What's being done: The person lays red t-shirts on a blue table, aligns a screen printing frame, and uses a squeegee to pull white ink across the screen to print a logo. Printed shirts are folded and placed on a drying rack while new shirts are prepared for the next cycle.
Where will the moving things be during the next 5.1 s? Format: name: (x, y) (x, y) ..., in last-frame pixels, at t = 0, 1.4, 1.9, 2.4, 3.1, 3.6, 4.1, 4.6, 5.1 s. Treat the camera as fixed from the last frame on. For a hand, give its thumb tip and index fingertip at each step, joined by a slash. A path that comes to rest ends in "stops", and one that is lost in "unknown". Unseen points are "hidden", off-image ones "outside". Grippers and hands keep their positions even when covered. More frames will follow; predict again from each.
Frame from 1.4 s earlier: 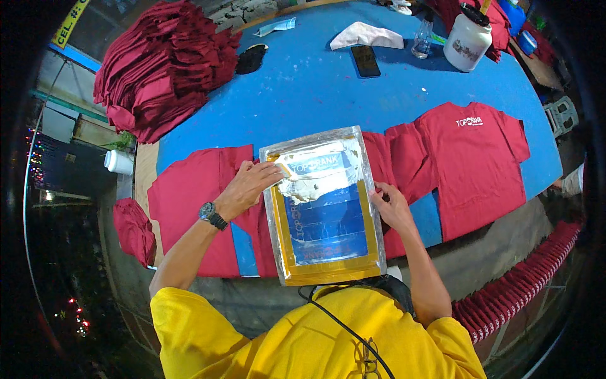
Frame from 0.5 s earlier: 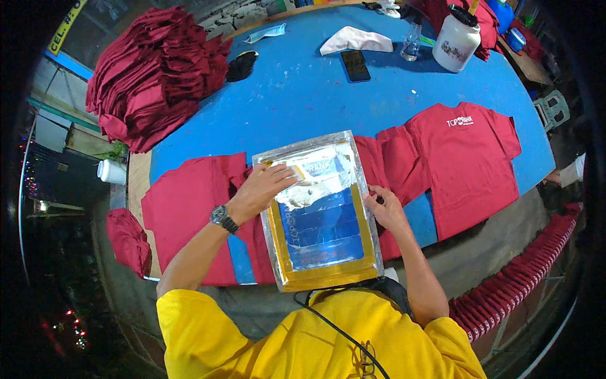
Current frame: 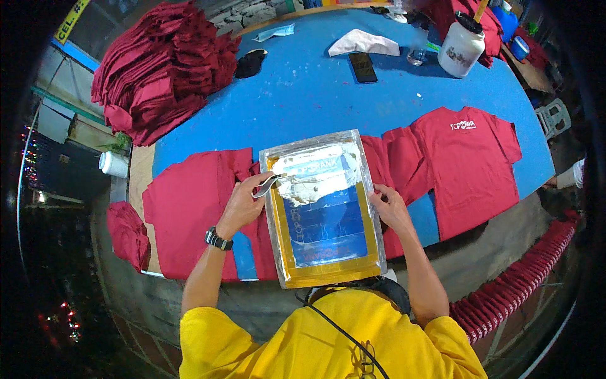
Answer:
screen printing frame: (323, 209) (331, 221) (283, 231) (283, 233) (287, 228) (291, 228) (292, 229) (293, 227) (296, 226)
small white squeegee: (268, 184) (246, 206) (211, 228) (214, 226) (220, 221) (241, 213) (278, 196) (271, 176) (295, 160)
left hand: (262, 197)/(270, 174) (244, 211)/(241, 197) (209, 241)/(206, 219) (216, 240)/(213, 222) (221, 231)/(220, 212) (246, 223)/(246, 198) (262, 207)/(287, 188) (251, 197)/(277, 172) (267, 190)/(296, 167)
right hand: (370, 194)/(374, 186) (396, 184)/(386, 170) (336, 194)/(329, 187) (332, 199)/(327, 192) (335, 187)/(334, 183) (335, 188)/(338, 181) (336, 187)/(338, 181) (339, 187)/(342, 181) (343, 187)/(345, 181)

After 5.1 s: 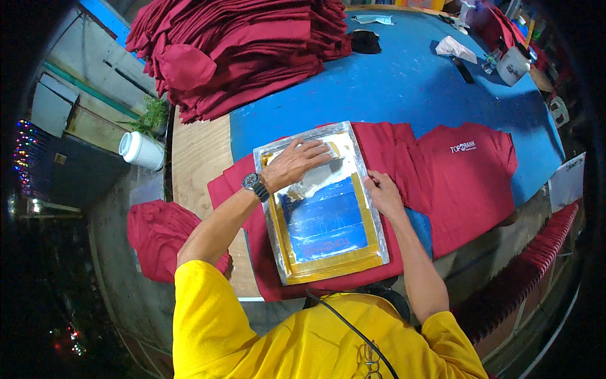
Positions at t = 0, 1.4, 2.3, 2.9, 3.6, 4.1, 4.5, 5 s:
small white squeegee: (330, 152) (277, 177) (287, 180) stops
red t-shirt with white logo: (468, 185) (468, 185) (456, 178) (469, 185) (546, 160) hidden (557, 179) (514, 207)
left hand: (301, 169)/(329, 155) (251, 200)/(270, 176) (402, 158)/(400, 138) (420, 157)/(414, 155) (517, 60)/(503, 61) unknown
right hand: (365, 178)/(368, 173) (360, 176)/(364, 170) (483, 136)/(483, 125) (498, 136)/(494, 137) (566, 88)/(561, 89) unknown

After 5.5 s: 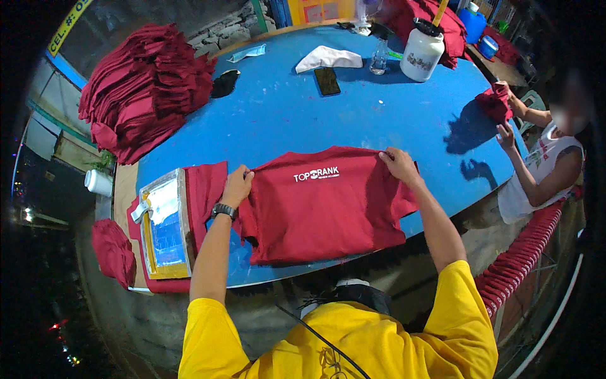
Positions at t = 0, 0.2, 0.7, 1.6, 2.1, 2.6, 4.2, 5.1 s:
red t-shirt with white logo: (324, 207) (323, 209) (320, 165) (338, 189) (346, 193) (406, 224) hidden outside
left hand: (253, 174)/(246, 174) (252, 175)/(243, 172) (230, 131)/(228, 137) (303, 179)/(301, 156) (364, 195)/(372, 162) (409, 200)/(417, 184) unknown
right hand: (380, 152)/(389, 153) (374, 161)/(385, 157) (405, 113)/(408, 129) (401, 213)/(413, 216) (382, 219)/(381, 230) (444, 261)/(448, 246) unknown

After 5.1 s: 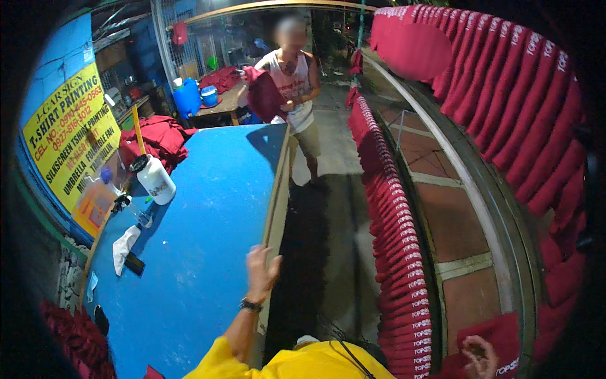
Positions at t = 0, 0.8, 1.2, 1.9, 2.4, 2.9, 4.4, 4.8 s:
left hand: (281, 261)/(271, 249) (234, 282)/(220, 273) (250, 359)/(235, 354) (240, 376)/(237, 371) (221, 370)/(218, 367) outside unknown
right hand: (468, 360)/(475, 335) (253, 288)/(249, 261) (247, 304)/(239, 274) (242, 291)/(245, 265) (206, 313)/(208, 290) (208, 304)/(210, 283) outside unknown

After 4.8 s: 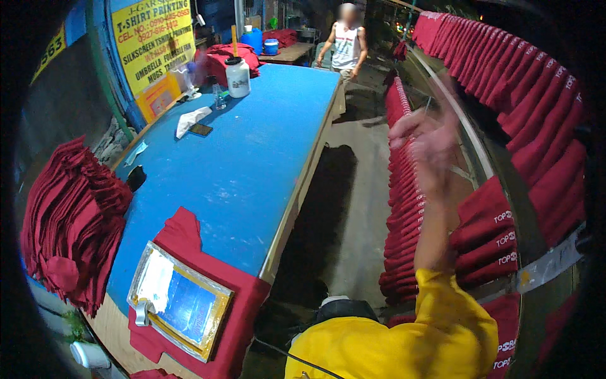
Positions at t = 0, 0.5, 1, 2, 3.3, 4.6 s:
plain red t-shirt: hidden hidden hidden (295, 232) (343, 165) (339, 201)
left hand: (160, 353)/(156, 352) (181, 339)/(177, 338) (221, 308)/(216, 307) (291, 240)/(291, 241) (335, 177)/(328, 167) (326, 228)/(322, 210)
right hand: (404, 153)/(426, 106) (536, 249)/(527, 152) (438, 120)/(425, 110) (303, 215)/(302, 221) (338, 156)/(335, 163) (347, 183)/(328, 184)

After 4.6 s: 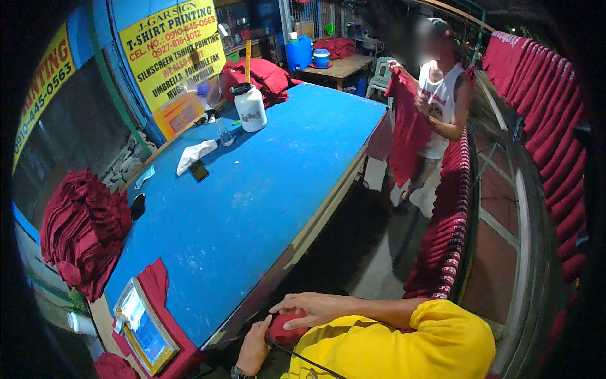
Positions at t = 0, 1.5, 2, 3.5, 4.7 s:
plain red t-shirt: (287, 327) (255, 306) (240, 303) (206, 265) (215, 274)
left hand: (270, 341)/(273, 323) (214, 320)/(213, 311) (181, 329)/(177, 321) (163, 270)/(154, 267) (200, 337)/(205, 341)
right hand: (287, 328)/(273, 312) (262, 267)/(262, 247) (303, 230)/(294, 226) (221, 210)/(224, 201) (284, 254)/(293, 251)

